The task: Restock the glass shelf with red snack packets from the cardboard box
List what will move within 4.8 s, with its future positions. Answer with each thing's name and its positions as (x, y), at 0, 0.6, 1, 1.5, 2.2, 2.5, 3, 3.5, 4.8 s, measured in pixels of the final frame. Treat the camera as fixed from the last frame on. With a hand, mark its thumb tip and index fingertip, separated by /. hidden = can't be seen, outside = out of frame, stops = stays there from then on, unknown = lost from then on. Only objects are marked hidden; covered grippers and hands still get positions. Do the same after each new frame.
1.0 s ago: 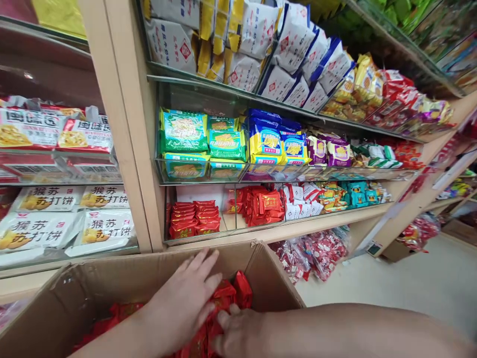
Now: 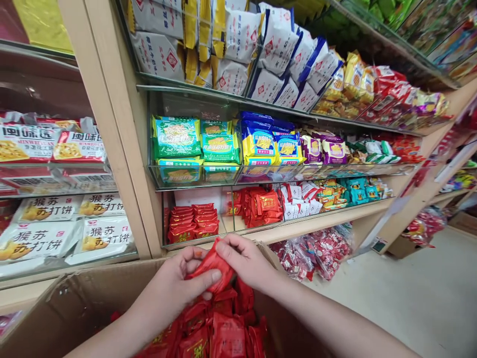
red snack packet: (214, 268) (193, 258) (205, 255) (203, 265) (197, 312) (204, 280) (208, 282) (195, 226) hidden
left hand: (220, 269)/(212, 260) (178, 235)/(186, 244) (186, 232)/(185, 250) (187, 243)/(188, 256) (206, 270)/(221, 300) (211, 279)/(201, 252) (201, 263)/(203, 263) (216, 319)/(220, 312) outside
right hand: (220, 244)/(223, 258) (214, 239)/(212, 249) (227, 236)/(223, 242) (220, 238)/(211, 252) (221, 289)/(229, 296) (224, 271)/(216, 256) (216, 274)/(217, 265) (188, 232)/(190, 225) (221, 207)/(217, 203)

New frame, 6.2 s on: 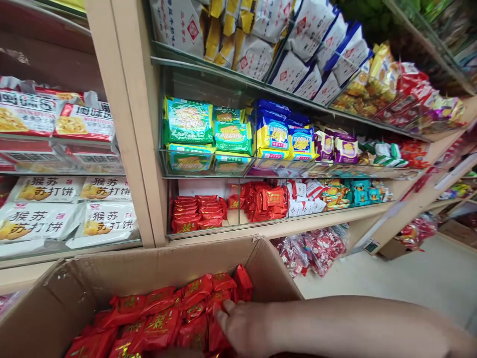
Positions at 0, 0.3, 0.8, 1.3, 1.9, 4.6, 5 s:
red snack packet: (219, 331) (220, 333) (220, 268) (228, 257) (224, 263) (229, 218) (234, 213)
right hand: outside/(221, 320) outside/(224, 322) (226, 256)/(233, 260) (246, 231)/(246, 245) (245, 232)/(244, 247) (216, 213)/(219, 207) (225, 216)/(225, 209)

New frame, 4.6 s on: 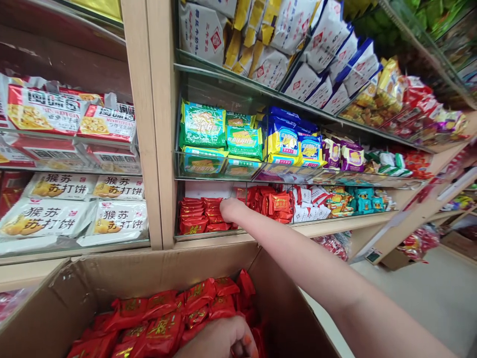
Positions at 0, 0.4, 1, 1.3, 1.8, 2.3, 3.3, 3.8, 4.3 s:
red snack packet: (233, 221) (237, 216) (235, 205) (221, 263) (231, 292) hidden hidden (237, 215) (237, 215)
right hand: (221, 216)/(224, 210) (231, 219)/(231, 212) (240, 212)/(234, 198) (234, 264)/(225, 235) (244, 288)/(241, 277) (237, 211)/(232, 210) (229, 221)/(229, 219) unknown

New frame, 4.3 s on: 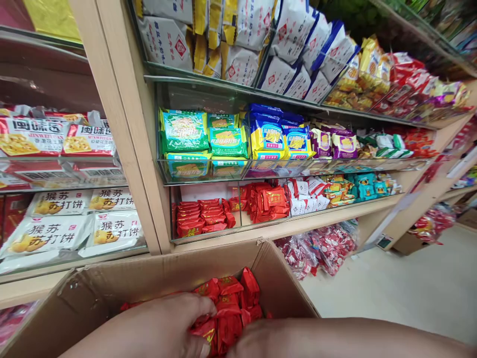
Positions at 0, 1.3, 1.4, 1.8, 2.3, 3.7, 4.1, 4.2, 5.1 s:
red snack packet: hidden (231, 255) (228, 253) (233, 254) (224, 292) (194, 198) (190, 196) stops

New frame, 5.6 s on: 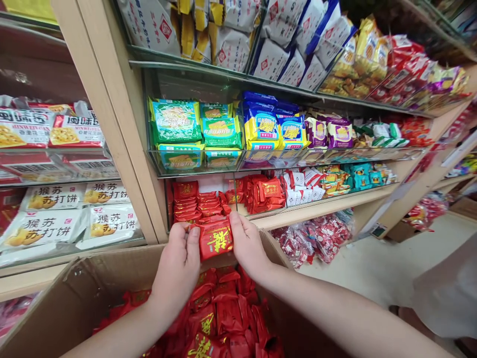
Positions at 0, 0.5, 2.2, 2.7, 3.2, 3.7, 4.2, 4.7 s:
red snack packet: (215, 240) (219, 243) (182, 195) (183, 194) stops
red snack packet: hidden hidden hidden hidden hidden (217, 263) (222, 247) (218, 252)
left hand: (201, 231)/(200, 236) (203, 231)/(201, 239) (224, 313)/(231, 308) unknown
right hand: (232, 215)/(222, 230) (236, 216)/(233, 231) (188, 194)/(188, 189) (189, 198)/(192, 186) (207, 258)/(203, 255) (222, 243)/(223, 251) (230, 223)/(234, 236) (235, 231)/(233, 240)

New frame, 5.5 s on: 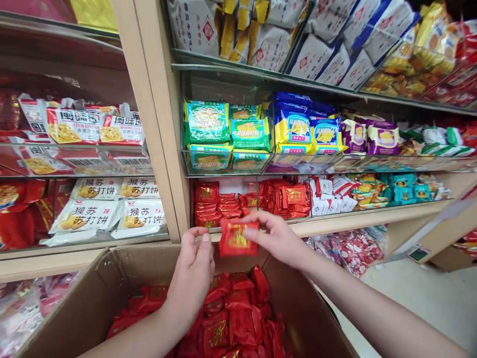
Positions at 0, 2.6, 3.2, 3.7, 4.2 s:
red snack packet: (239, 237) (208, 193) stops
red snack packet: hidden hidden (221, 268) (232, 250) (221, 242)
red snack packet: hidden hidden (245, 308) (258, 325) (258, 325)
left hand: (212, 238)/(211, 237) (231, 343)/(237, 323) (230, 267)/(221, 266) (236, 237)/(224, 240) (208, 214)/(209, 227)
right hand: (243, 230)/(241, 223) (225, 307)/(224, 294) (236, 287)/(232, 283) (243, 229)/(236, 240) (236, 216)/(234, 231)

